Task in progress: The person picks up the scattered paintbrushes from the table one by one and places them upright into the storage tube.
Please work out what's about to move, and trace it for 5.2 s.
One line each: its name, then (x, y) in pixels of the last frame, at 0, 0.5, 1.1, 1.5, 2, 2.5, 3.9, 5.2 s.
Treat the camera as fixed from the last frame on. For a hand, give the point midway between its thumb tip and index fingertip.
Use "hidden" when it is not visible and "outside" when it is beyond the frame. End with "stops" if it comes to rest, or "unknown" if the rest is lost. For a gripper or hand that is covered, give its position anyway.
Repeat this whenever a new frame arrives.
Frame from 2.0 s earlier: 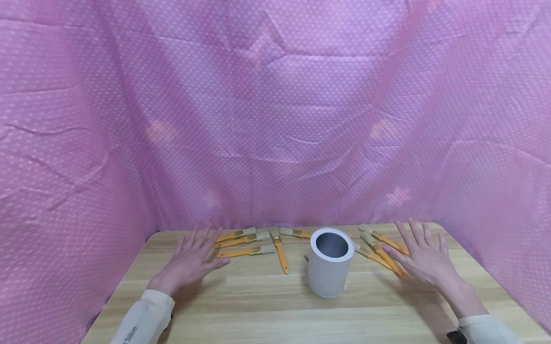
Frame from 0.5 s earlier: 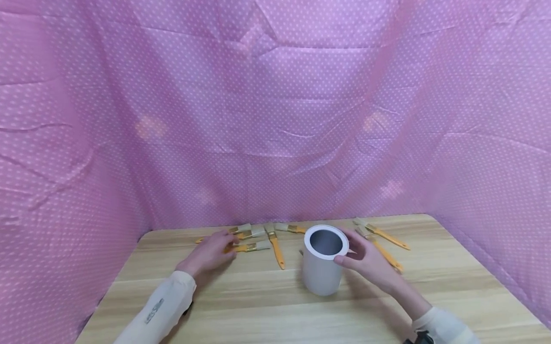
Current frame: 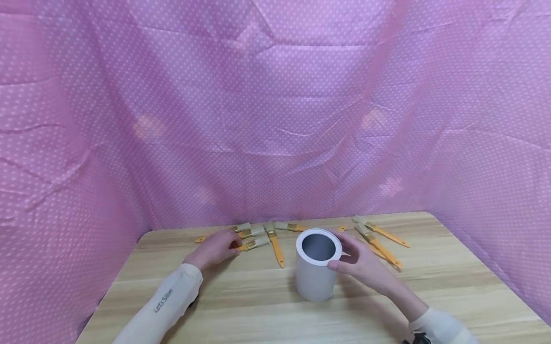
orange-handled paintbrush: (244, 247) (242, 245) (249, 243) (270, 230) (287, 218) (305, 218) (324, 252) (324, 252)
left hand: (237, 249) (235, 247) (244, 243) (263, 232) (283, 222) (299, 222) (272, 225) (221, 233)

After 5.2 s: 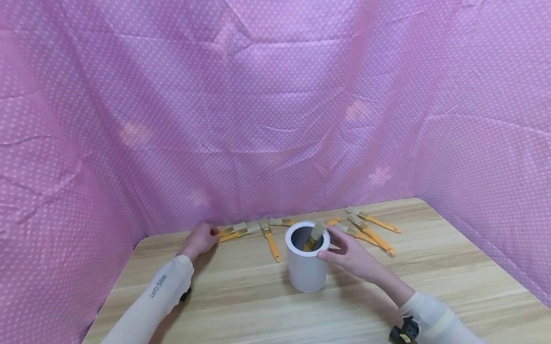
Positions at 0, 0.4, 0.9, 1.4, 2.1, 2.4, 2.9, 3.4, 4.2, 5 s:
orange-handled paintbrush: (224, 232) (225, 234) (222, 234) (225, 224) (254, 212) (264, 211) (292, 213) (310, 227) (321, 233) (315, 243)
left hand: (215, 236) (216, 238) (215, 237) (219, 227) (248, 217) (261, 215) (288, 216) (307, 228) (317, 228) (267, 223)

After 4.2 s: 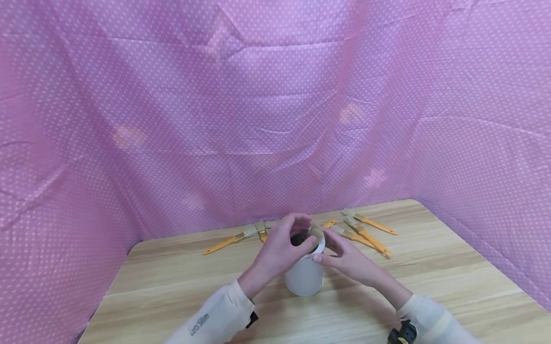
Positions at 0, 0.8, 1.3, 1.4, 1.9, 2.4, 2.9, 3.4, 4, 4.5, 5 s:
orange-handled paintbrush: (313, 234) (308, 244) (308, 244) (308, 244) hidden hidden hidden hidden hidden hidden hidden
orange-handled paintbrush: (232, 240) (232, 240) (232, 240) (232, 240) (232, 239) (234, 242) (232, 239) (238, 237) (253, 226) (266, 214) (292, 211)
left hand: (309, 229) (261, 224) (241, 234) (236, 235) (227, 243) (227, 246) (225, 242) (233, 240) (248, 230) (263, 222) (287, 217)

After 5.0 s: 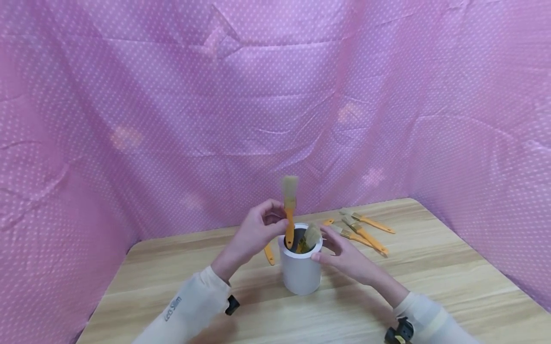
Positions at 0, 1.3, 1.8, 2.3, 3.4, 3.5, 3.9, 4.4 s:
orange-handled paintbrush: (290, 212) (305, 244) hidden hidden hidden hidden hidden hidden
orange-handled paintbrush: (269, 254) (269, 254) (269, 254) (270, 256) (256, 249) (255, 249) (259, 247) (271, 228)
left hand: (285, 218) (271, 222) (265, 241) (261, 247) (251, 250) (249, 249) (253, 243) (265, 228)

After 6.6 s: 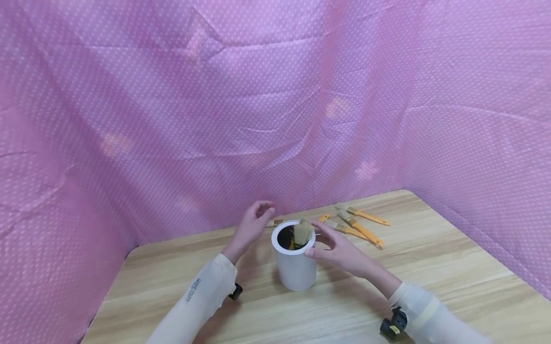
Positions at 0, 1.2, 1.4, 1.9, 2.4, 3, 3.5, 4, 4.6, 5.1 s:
orange-handled paintbrush: (281, 222) (287, 223) (287, 222) (291, 217) (299, 222) (299, 223) (312, 208) (307, 202) (299, 221) (298, 228)
left hand: (271, 207) (281, 223) (280, 223) (284, 219) (295, 223) (279, 213) (272, 227) (281, 240) (282, 240) (286, 238)
right hand: (305, 235) (302, 240) (302, 239) (304, 240) (309, 227) (306, 227) (314, 220) (303, 220) (290, 235) (291, 239)

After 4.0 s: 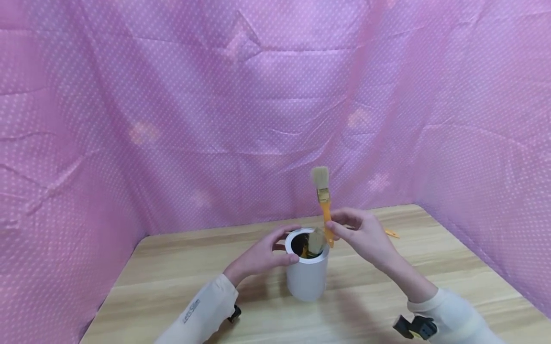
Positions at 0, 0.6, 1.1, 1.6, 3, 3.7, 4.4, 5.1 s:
white cylindrical storage tube: (307, 266) (307, 264) (309, 261) (308, 258) (293, 248) stops
orange-handled paintbrush: (325, 206) (317, 224) (313, 230) (310, 241) (292, 228) stops
orange-handled paintbrush: hidden hidden hidden hidden (320, 231) (320, 230) (319, 224) (320, 218)
left hand: (296, 240) (296, 240) (301, 238) (300, 235) (282, 226) stops
right hand: (321, 223) (308, 235) (307, 240) (309, 239) (316, 229) (313, 233) (312, 232) (313, 219)

